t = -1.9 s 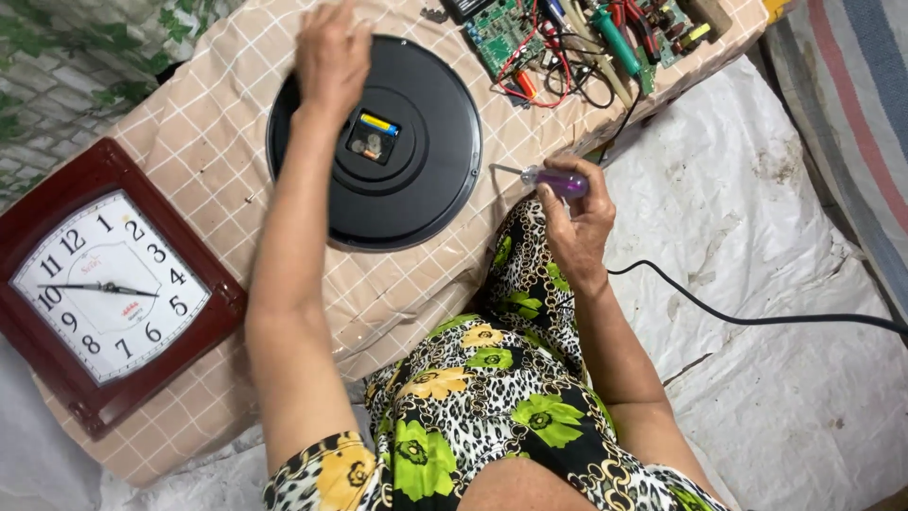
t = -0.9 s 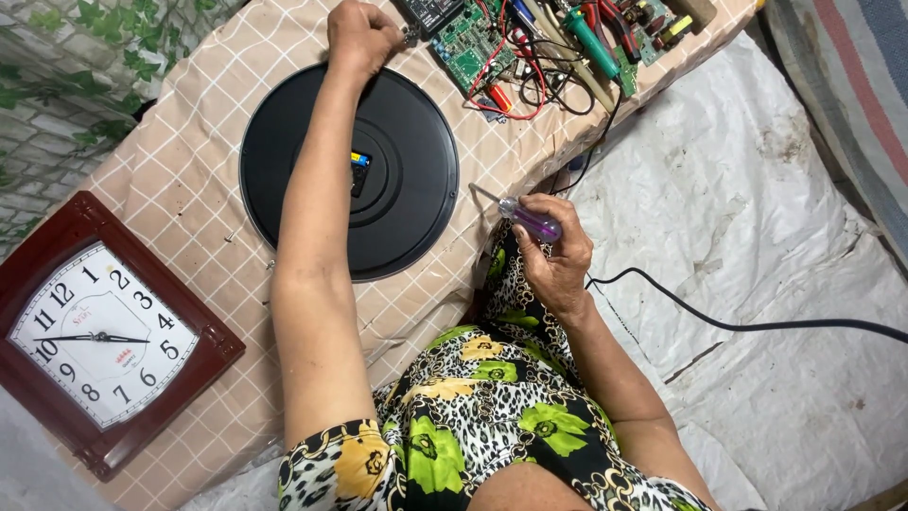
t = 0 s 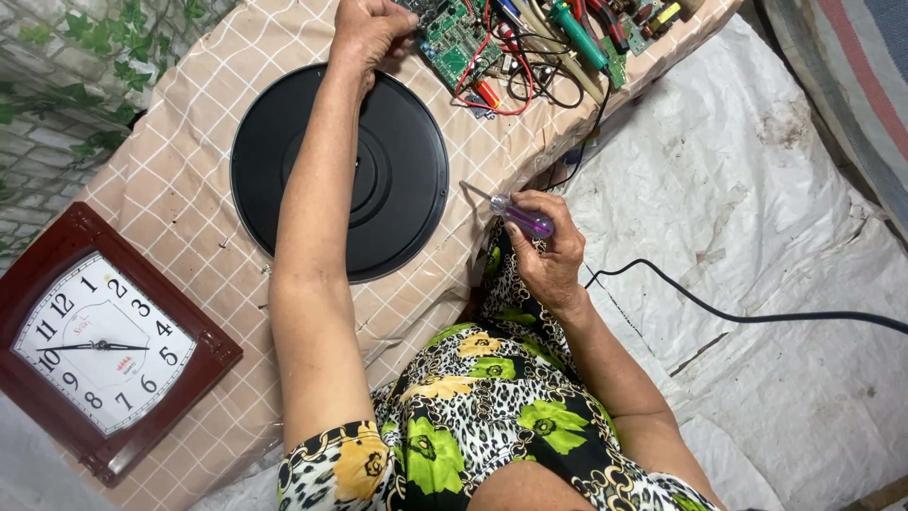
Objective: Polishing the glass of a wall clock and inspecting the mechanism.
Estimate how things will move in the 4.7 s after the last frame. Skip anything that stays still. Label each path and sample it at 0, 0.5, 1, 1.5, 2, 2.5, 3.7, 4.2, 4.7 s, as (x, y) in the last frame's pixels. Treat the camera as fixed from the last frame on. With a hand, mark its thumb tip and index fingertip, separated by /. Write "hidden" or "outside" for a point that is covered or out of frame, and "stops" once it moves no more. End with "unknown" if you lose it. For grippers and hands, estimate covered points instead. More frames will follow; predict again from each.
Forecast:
purple-handled screwdriver: (509, 212) (511, 209) (511, 209) (512, 210) (514, 210) (519, 197) (477, 175) (465, 160) (474, 149)
small metal wristwatch: hidden hidden (389, 21) (367, 14) (366, 17) (366, 17) hidden hidden hidden
left hand: (415, 21)/(409, 24) (418, 27)/(420, 31) (373, 15)/(376, 19) (351, 14)/(354, 17) (348, 6)/(346, 12) (362, 127)/(311, 87) (379, 209)/(315, 145) (306, 206)/(247, 198) (297, 178)/(232, 166)
right hand: (507, 226)/(523, 202) (507, 226)/(523, 202) (507, 226)/(523, 202) (509, 226)/(526, 204) (511, 217)/(529, 206) (518, 214)/(535, 191) (473, 185)/(491, 159) (459, 162)/(473, 139) (469, 150)/(485, 128)

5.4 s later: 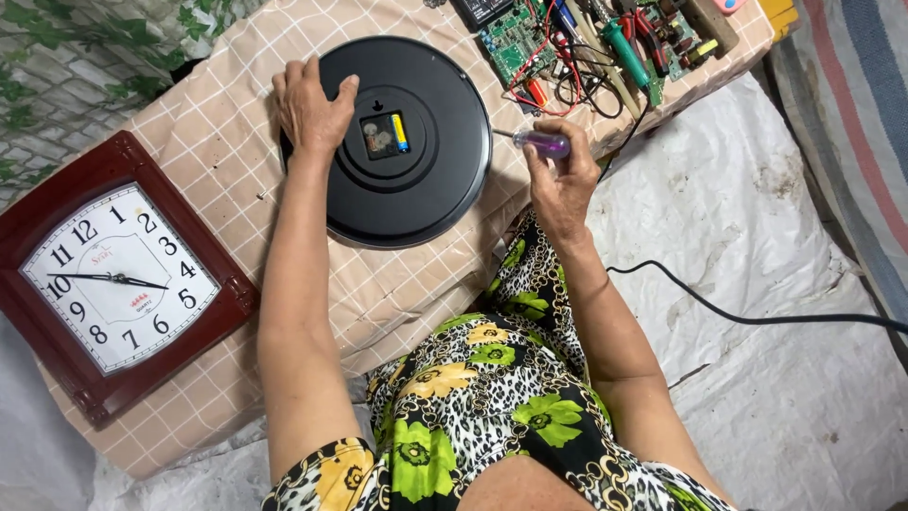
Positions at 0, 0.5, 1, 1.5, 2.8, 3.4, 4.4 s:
round black wall clock: (386, 142) (375, 151) (367, 148) stops
purple-handled screwdriver: (531, 141) (536, 124) (515, 126) (513, 124) (502, 110) (491, 92) (484, 78)
left hand: (345, 77)/(311, 63) (364, 77)/(351, 49) (416, 89)/(414, 49) (466, 119)/(484, 107) (473, 122)/(482, 117) (490, 116)/(488, 107) (488, 98)/(485, 88)
right hand: (521, 141)/(541, 120) (528, 131)/(553, 104) (505, 131)/(527, 98) (504, 133)/(526, 98) (497, 114)/(507, 80) (488, 91)/(490, 50) (486, 90)/(481, 31)

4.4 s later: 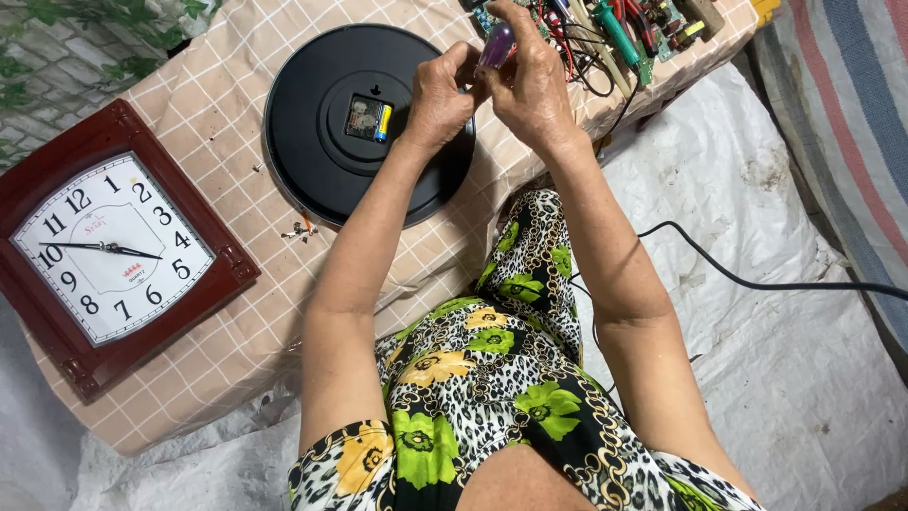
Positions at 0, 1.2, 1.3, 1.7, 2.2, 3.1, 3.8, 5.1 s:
purple-handled screwdriver: (490, 60) (504, 71) (504, 71) (501, 61) (495, 63) (493, 65) (493, 66) (497, 73)
left hand: (492, 81)/(489, 71) (487, 79)/(493, 60) (501, 80)/(501, 61) (503, 74)/(495, 55) (500, 87)/(495, 61) (496, 91)/(503, 39) (498, 80)/(489, 67) (506, 88)/(505, 75)
right hand: (491, 72)/(489, 9) (495, 43)/(522, 48) (494, 55)/(523, 51) (485, 46)/(512, 35) (481, 48)/(515, 45) (481, 48)/(509, 44) (491, 54)/(496, 19) (490, 61)/(491, 34)

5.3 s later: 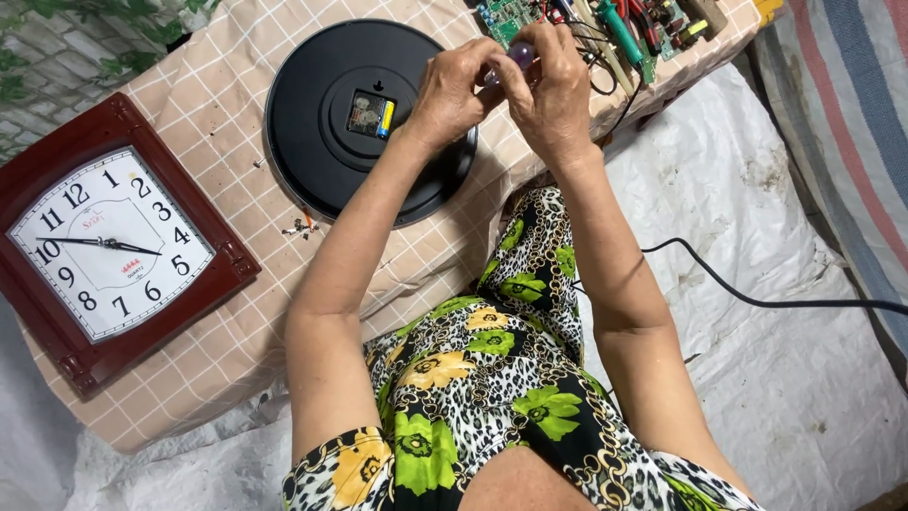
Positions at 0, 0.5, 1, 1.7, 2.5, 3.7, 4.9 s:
purple-handled screwdriver: (505, 67) (508, 71) (509, 70) (513, 70) (511, 60) (496, 53) (493, 52)
left hand: (505, 86)/(505, 67) (510, 84)/(505, 66) (507, 82)/(511, 67) (502, 91)/(505, 71) (506, 86)/(512, 63) (503, 71)/(511, 40) (508, 74)/(488, 43)
right hand: (500, 44)/(521, 40) (503, 55)/(528, 47) (513, 63)/(517, 30) (501, 54)/(525, 57) (490, 36)/(532, 45) (500, 46)/(496, 8) (488, 53)/(489, 7)

